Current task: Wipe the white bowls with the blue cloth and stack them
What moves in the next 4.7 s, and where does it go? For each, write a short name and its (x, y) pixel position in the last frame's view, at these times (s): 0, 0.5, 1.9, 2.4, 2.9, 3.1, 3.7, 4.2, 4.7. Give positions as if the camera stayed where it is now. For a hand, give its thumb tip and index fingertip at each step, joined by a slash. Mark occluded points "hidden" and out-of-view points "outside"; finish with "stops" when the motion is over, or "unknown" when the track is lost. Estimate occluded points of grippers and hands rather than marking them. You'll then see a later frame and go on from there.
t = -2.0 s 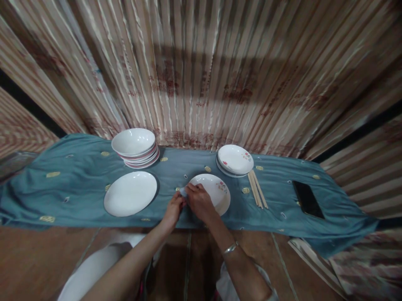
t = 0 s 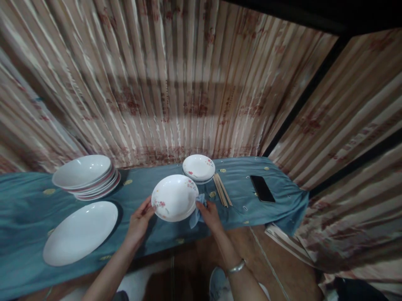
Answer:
white bowl with red flowers: (175, 198) (193, 174) hidden (199, 167) stops
plain white shallow bowl: (81, 232) (81, 232) (81, 232) (81, 232) (81, 232) (80, 233) (107, 222) (154, 203) (163, 207)
blue cloth: (198, 211) (207, 193) (205, 185) (186, 199) (125, 242) (115, 247) (146, 226) (182, 207) (188, 207)
left hand: (158, 205)/(154, 196) (178, 176)/(174, 172) unknown
right hand: (196, 202)/(196, 207) (210, 188)/(209, 184) (206, 180)/(209, 172) (187, 193)/(186, 192) (124, 236)/(122, 232) (113, 243)/(110, 233) (147, 220)/(145, 217) (182, 202)/(180, 202) (189, 205)/(186, 199)

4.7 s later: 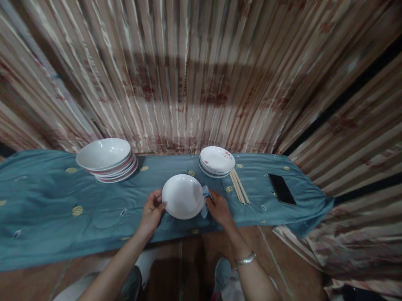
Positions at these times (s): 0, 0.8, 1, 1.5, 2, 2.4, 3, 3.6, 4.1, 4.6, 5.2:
blue cloth: (205, 199) (192, 191) (191, 184) (170, 190) (177, 215) (194, 199) (182, 182) (175, 214) (194, 213) (197, 186) (172, 196)
left hand: (170, 201)/(163, 192) (171, 206)/(168, 193) (172, 207)/(167, 194) stops
right hand: (207, 197)/(203, 191) (194, 196)/(192, 198) (193, 190)/(191, 186) (174, 197)/(169, 189) (184, 219)/(180, 222) (200, 202)/(196, 204) (184, 191)/(181, 181) (176, 215)/(173, 217) (198, 214)/(196, 217) (198, 191)/(195, 188) (174, 205)/(168, 200)

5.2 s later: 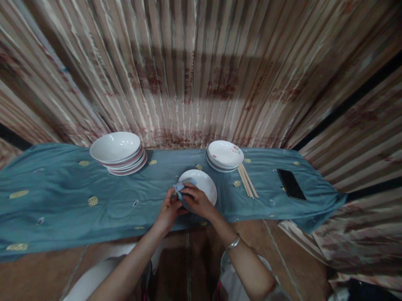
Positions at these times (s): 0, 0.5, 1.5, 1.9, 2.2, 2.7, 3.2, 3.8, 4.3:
blue cloth: (181, 189) (195, 206) (186, 194) (197, 206) (219, 193) (221, 187) (222, 181) (203, 179) (202, 171)
left hand: (185, 201)/(178, 188) (185, 201)/(178, 187) (187, 201)/(180, 187) (187, 202)/(179, 188) (184, 202)/(182, 187) (196, 216)/(200, 208) (198, 198)/(198, 195) (193, 193)/(191, 188) (187, 187)/(189, 186)
right hand: (184, 197)/(178, 193) (201, 211)/(197, 213) (190, 203)/(184, 200) (204, 211)/(199, 212) (223, 198)/(219, 198) unknown

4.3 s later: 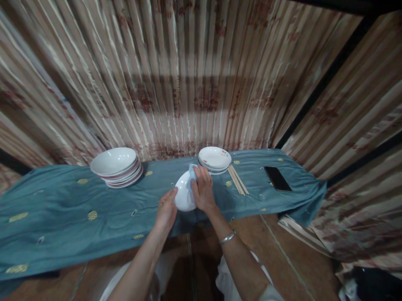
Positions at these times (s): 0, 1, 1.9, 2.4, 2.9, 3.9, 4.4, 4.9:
plain white shallow bowl: (189, 190) (180, 191) (181, 193) (178, 193) (178, 194) (189, 190) (183, 194) (181, 193)
blue cloth: (193, 174) (188, 193) (187, 178) (192, 190) (183, 208) (178, 193) (189, 176) (191, 184)
left hand: (180, 188)/(182, 188) (166, 191)/(174, 187) (170, 191)/(174, 188) (164, 192)/(170, 188) (162, 193)/(166, 188) (162, 188)/(169, 193) (167, 190)/(174, 192) (164, 191)/(170, 191)
right hand: (193, 182)/(194, 168) (183, 209)/(184, 193) (188, 184)/(189, 171) (189, 199)/(196, 186) (181, 223)/(184, 205) (174, 215)/(165, 206) (180, 194)/(178, 181) (190, 192)/(196, 175)

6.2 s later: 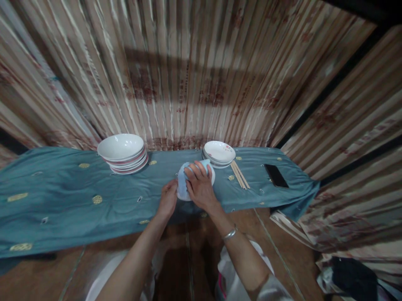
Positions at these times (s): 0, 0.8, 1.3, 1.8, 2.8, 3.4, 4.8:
plain white shallow bowl: (195, 181) (188, 180) (190, 179) (193, 176) (188, 182) (178, 186) (184, 178)
blue cloth: (188, 175) (205, 179) (206, 179) (214, 174) (209, 173) hidden (184, 178)
left hand: (182, 180)/(182, 182) (172, 177)/(176, 178) (172, 176)/(177, 176) (176, 178)/(179, 179) (176, 176)/(174, 179) (163, 185)/(164, 182) (175, 181)/(174, 176)
right hand: (187, 181)/(183, 170) (207, 178)/(206, 171) (206, 178)/(205, 173) (215, 169)/(213, 170) (206, 172)/(206, 173) unknown

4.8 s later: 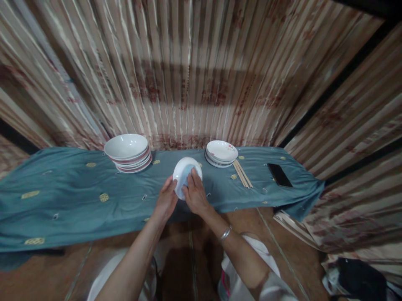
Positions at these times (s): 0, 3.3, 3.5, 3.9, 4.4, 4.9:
plain white shallow bowl: (187, 176) (188, 170) (195, 173) (194, 177) (196, 182) (195, 186)
blue cloth: (187, 176) (186, 192) (193, 191) (204, 190) (218, 182) (206, 178)
left hand: (179, 179)/(177, 175) (182, 177)/(180, 172) (191, 183)/(193, 177) (196, 190)/(201, 186) (195, 202)/(205, 199) (183, 192)/(178, 181)
right hand: (182, 187)/(185, 174) (183, 187)/(181, 189) (186, 187)/(187, 189) (203, 184)/(200, 183) (216, 177)/(214, 176) (208, 181)/(204, 178)

